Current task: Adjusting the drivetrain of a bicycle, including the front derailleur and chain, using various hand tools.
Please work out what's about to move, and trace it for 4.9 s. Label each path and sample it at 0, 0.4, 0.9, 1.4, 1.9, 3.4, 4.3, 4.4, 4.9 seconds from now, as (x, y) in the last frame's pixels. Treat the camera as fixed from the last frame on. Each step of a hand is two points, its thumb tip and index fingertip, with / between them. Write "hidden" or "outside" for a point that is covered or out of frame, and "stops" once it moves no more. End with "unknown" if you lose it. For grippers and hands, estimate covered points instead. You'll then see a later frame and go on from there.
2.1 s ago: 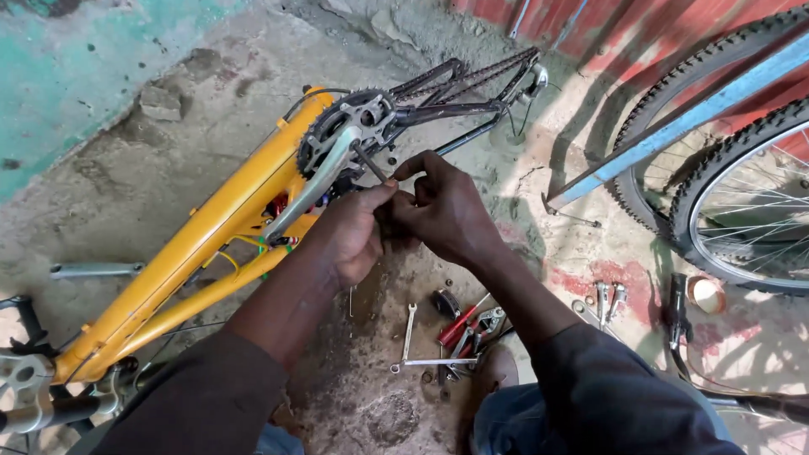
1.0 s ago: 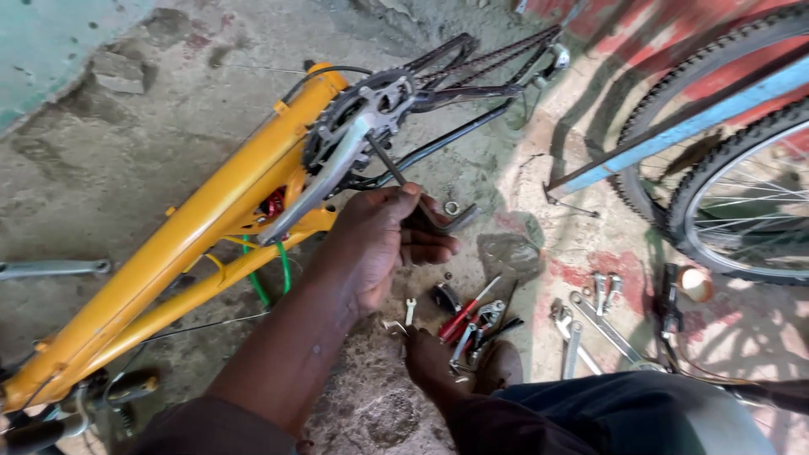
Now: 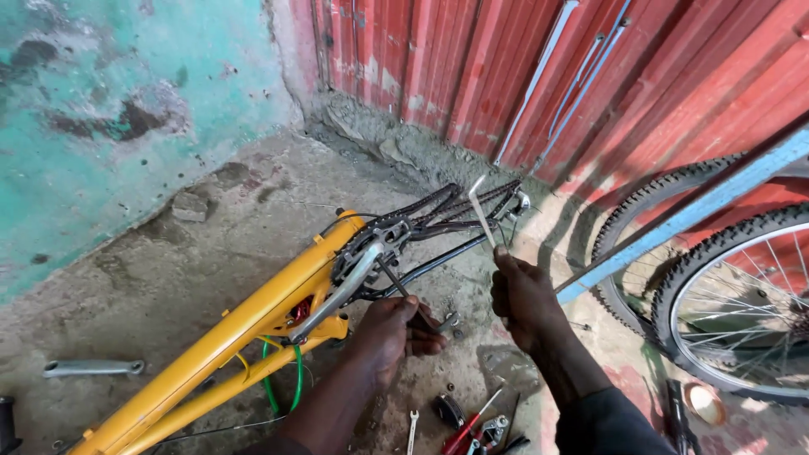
dark L-shaped hex key: (408, 298) (414, 298) (412, 296) (400, 285) (417, 290) (411, 276) (421, 284) (421, 281) (456, 299)
long silver offset ring spanner: (489, 234) (505, 246) (467, 250) (402, 332) (400, 324) (421, 288) (419, 298) (420, 306) (459, 326)
silver crank arm with chainrings: (355, 274) (355, 274) (355, 274) (355, 274) (355, 274) (376, 250) (370, 268) stops
left hand: (416, 296)/(432, 317) (420, 297)/(436, 314) (423, 297)/(436, 314) (413, 290)/(421, 311) (332, 228)/(398, 262) (391, 302)/(365, 290) (380, 317)/(347, 329) (379, 326)/(346, 338) (398, 356)/(389, 339)
right hand: (500, 246)/(515, 278) (509, 242)/(490, 267) (469, 258)/(455, 296) (422, 328)/(406, 347) (419, 309)/(430, 338) (432, 290)/(426, 290) (462, 274)/(409, 275) (443, 281)/(416, 285) (478, 287)/(460, 282)

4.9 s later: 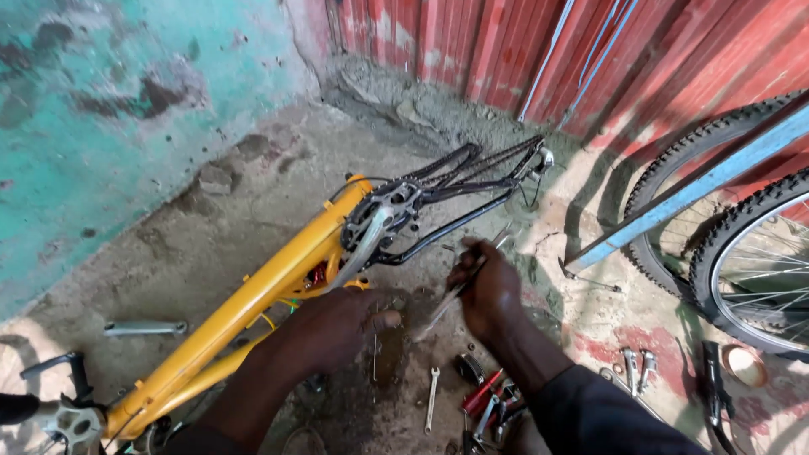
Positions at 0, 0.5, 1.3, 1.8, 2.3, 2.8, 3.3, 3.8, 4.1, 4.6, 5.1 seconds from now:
dark L-shaped hex key: (454, 261) (487, 276) (503, 268) (453, 326) (418, 290) (413, 259) (447, 272) (441, 265) (432, 264) (423, 256) (395, 228)
long silver offset ring spanner: (458, 288) (560, 245) (547, 283) (460, 295) (458, 283) (458, 271) (475, 334) (525, 337) (494, 348) (521, 341) (530, 341)
left hand: (397, 318)/(392, 303) (422, 339)/(418, 344) (475, 278)/(475, 284) (371, 238)/(382, 258) (408, 246)/(423, 259) (408, 237)/(423, 249) (417, 235)/(421, 259) (440, 260)/(454, 285) (441, 261)/(453, 282) (438, 268)/(454, 287) (440, 261)/(459, 281)
right hand: (484, 249)/(465, 244) (580, 198)/(568, 203) (560, 213)/(535, 226) (451, 298)/(449, 317) (432, 281)/(441, 302) (434, 274)/(448, 287) (462, 277)/(455, 281) (480, 264)/(485, 287) (494, 277)/(482, 293) (488, 294)/(472, 290) (495, 281)/(483, 289)

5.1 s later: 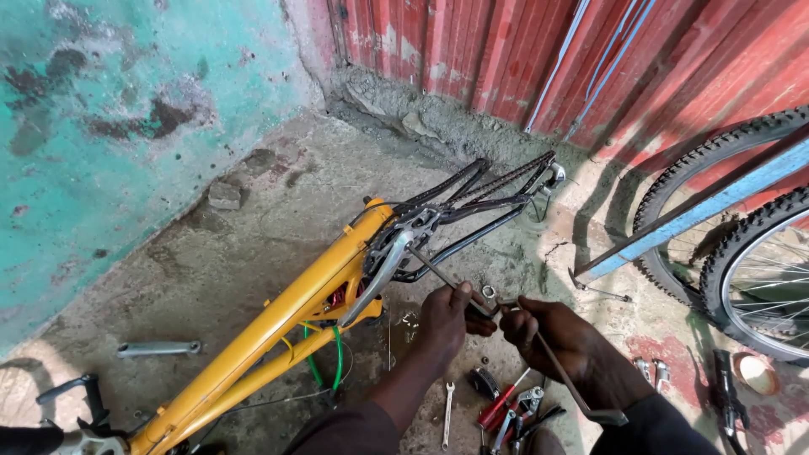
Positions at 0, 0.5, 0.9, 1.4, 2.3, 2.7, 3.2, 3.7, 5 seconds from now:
long silver offset ring spanner: (554, 361) (593, 334) (593, 318) (559, 310) (493, 376) (481, 378) (484, 377) (463, 363) (429, 357)
left hand: (464, 285)/(483, 304) (466, 285)/(484, 305) (463, 284)/(481, 305) (462, 284)/(481, 301) (459, 282)/(482, 306) (457, 281)/(477, 305) (404, 318)/(393, 333) (377, 298)/(365, 304) (366, 277)/(375, 314)
right hand: (516, 301)/(505, 310) (520, 299)/(516, 317) (516, 304)/(530, 308) (507, 279)/(502, 285) (505, 299)/(470, 291) (517, 294)/(485, 310) (486, 300)/(496, 311) (500, 290)/(498, 299) (483, 283)/(478, 305)

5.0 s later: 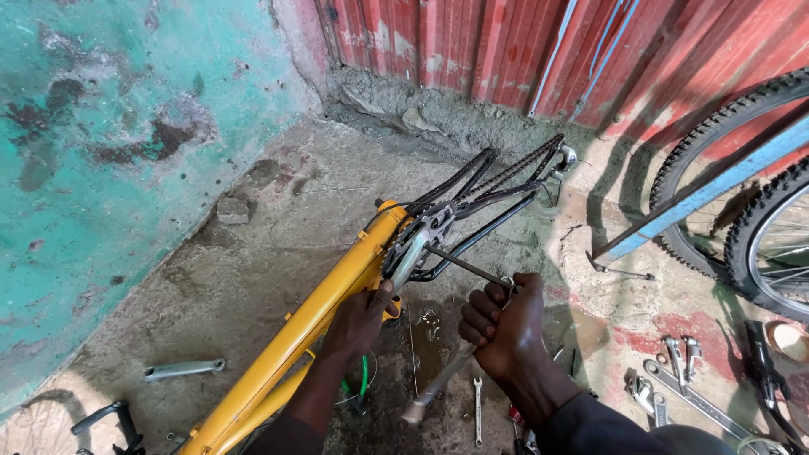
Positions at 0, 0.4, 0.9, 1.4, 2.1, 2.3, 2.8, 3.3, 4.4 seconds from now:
dark L-shaped hex key: (468, 267) (469, 269) (468, 275) (455, 275) (468, 272) (454, 289) (456, 291) (515, 351) (466, 338)
long silver offset ring spanner: (460, 358) (463, 358) (486, 363) (531, 435) (531, 435) (531, 435) (531, 435) hidden hidden
yellow bicycle frame: (316, 313) (313, 312) (310, 316) (307, 316) (314, 313) (318, 310) (311, 318) (369, 325) (369, 325)
silver crank arm with chainrings: (410, 258) (408, 258) (407, 261) (406, 261) (408, 259) (409, 257) (407, 260) (416, 258) (417, 232)
left hand: (387, 281)/(398, 318) (389, 281)/(397, 319) (387, 281)/(392, 322) (383, 280)/(384, 322) (388, 278)/(391, 320) (387, 276)/(390, 320) (403, 297)/(368, 288) (415, 347)/(458, 316) (404, 252)/(402, 226)
right hand: (509, 277)/(505, 300) (515, 282)/(500, 302) (528, 282)/(503, 324) (485, 296)/(478, 333) (513, 285)/(505, 314) (475, 315)/(475, 336) (482, 309)/(491, 340) (515, 310)/(512, 367) (455, 347)/(470, 370)

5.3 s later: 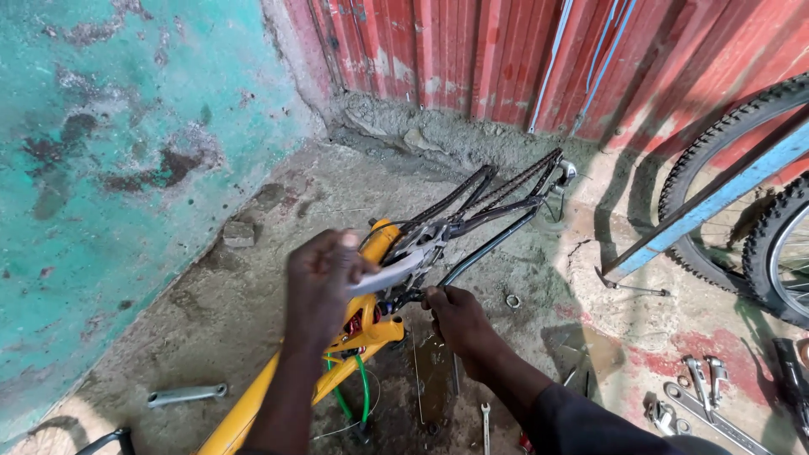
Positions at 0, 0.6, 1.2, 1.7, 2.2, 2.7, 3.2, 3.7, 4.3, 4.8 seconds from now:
dark L-shaped hex key: (453, 358) (472, 376) (411, 330) (406, 329) (387, 338) (379, 340) (383, 327) (380, 338) (397, 316) (402, 299)
left hand: (351, 240)/(364, 262) (379, 251)/(377, 275) (385, 257)/(377, 278) (376, 278)/(359, 294) (365, 234)/(393, 263) (351, 224)/(363, 283) (348, 223)/(361, 281) (347, 224)/(361, 282) (352, 222)/(371, 278) (360, 230)/(366, 285)
right hand: (433, 293)/(422, 312) (450, 299)/(437, 324) (435, 277)/(411, 286) (433, 279)/(410, 286) (434, 278)/(412, 283) (430, 275)/(410, 282) (429, 276)/(411, 276) (429, 271)/(406, 279) (434, 302)/(391, 308) (411, 305)/(384, 320)

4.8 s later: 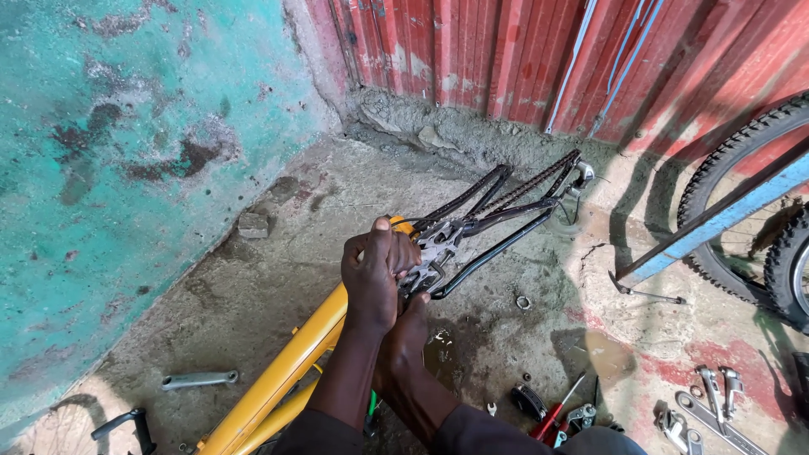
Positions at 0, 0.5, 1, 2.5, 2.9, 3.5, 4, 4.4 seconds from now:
dark L-shaped hex key: (417, 291) (426, 292) (429, 326) (455, 353) (488, 365) (483, 378) (456, 297) (452, 297)
left hand: (383, 218)/(386, 274) (371, 221)/(380, 276) (403, 194)/(416, 246) (384, 280)/(365, 286) (413, 241)/(390, 250) (377, 276)/(369, 288) (396, 238)/(387, 247) (388, 254)/(372, 248)
right hand: (426, 297)/(398, 311) (425, 301)/(397, 326) (467, 302)/(426, 333) (469, 273)/(446, 286) (475, 280)/(458, 302) (457, 291)/(455, 304) (461, 299)/(441, 311) (451, 302)/(430, 312)

